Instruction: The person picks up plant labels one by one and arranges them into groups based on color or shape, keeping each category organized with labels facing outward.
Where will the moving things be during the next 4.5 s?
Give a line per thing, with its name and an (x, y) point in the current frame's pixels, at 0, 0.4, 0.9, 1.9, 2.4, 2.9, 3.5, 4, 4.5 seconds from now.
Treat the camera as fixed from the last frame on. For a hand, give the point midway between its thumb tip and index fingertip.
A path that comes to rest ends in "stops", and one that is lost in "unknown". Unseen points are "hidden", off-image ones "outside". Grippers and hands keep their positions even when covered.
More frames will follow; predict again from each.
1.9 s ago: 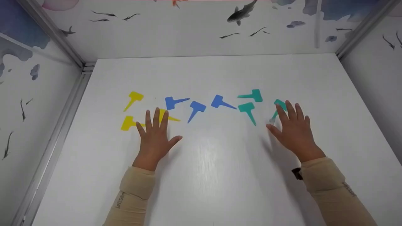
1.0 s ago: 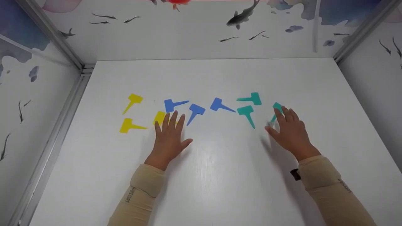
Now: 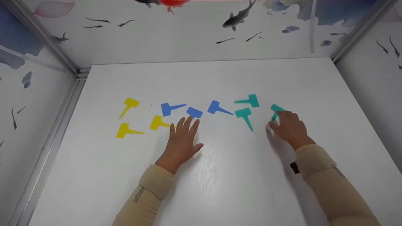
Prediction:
right hand: (276, 119) (278, 117) (277, 114) (279, 111) (278, 113) (277, 115) (276, 116) (279, 115) (281, 117)

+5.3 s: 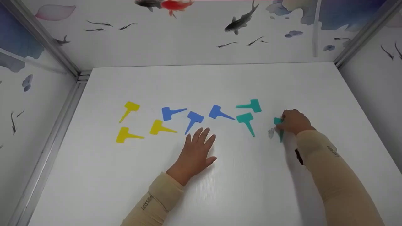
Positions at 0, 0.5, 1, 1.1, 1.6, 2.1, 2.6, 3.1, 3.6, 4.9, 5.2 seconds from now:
teal T-shaped plant label: (279, 124) (280, 124) (280, 125) (280, 125) (279, 126) (277, 130) (275, 136) (274, 144) (272, 152) stops
right hand: (282, 123) (282, 125) (283, 127) (282, 127) (281, 126) (279, 129) (276, 135) (275, 143) (273, 152) stops

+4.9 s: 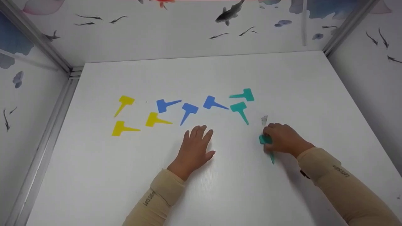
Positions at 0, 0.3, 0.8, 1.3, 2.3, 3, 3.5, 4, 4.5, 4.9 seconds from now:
left hand: (216, 141) (215, 141) (215, 141) (215, 142) (215, 140) (214, 138) (215, 136) (218, 130) (225, 124) (233, 120)
right hand: (267, 143) (266, 141) (267, 139) (266, 136) (276, 144) (274, 158) stops

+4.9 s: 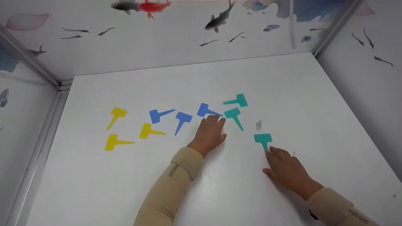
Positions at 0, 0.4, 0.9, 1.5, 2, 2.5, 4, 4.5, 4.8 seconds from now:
teal T-shaped plant label: (234, 116) (234, 116) (234, 116) (235, 115) (236, 118) (236, 118) (235, 121) (234, 123) (233, 126)
left hand: (227, 127) (232, 123) (233, 118) (235, 114) (238, 117) (236, 118) (239, 119) (239, 121) (239, 124)

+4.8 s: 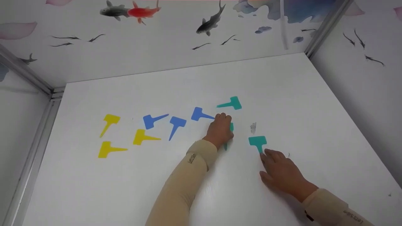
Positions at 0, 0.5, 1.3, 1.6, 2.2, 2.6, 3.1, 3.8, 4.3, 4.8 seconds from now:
teal T-shaped plant label: (227, 129) (226, 135) (232, 143) (233, 145) (237, 144) (238, 145) (240, 145) stops
left hand: (233, 127) (232, 134) (239, 141) (240, 142) (244, 141) (244, 141) (247, 140) stops

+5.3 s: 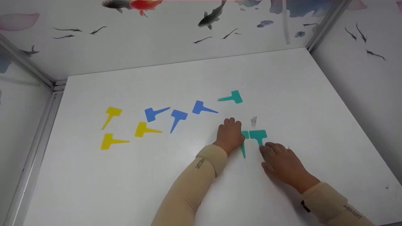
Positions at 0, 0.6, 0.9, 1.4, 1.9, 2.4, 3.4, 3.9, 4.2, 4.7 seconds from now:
left hand: (242, 132) (234, 130) (230, 129) (224, 126) (221, 120) (217, 113) (217, 104) (223, 101) (225, 102) (223, 106)
right hand: (265, 156) (259, 154) (255, 153) (249, 154) (248, 156) stops

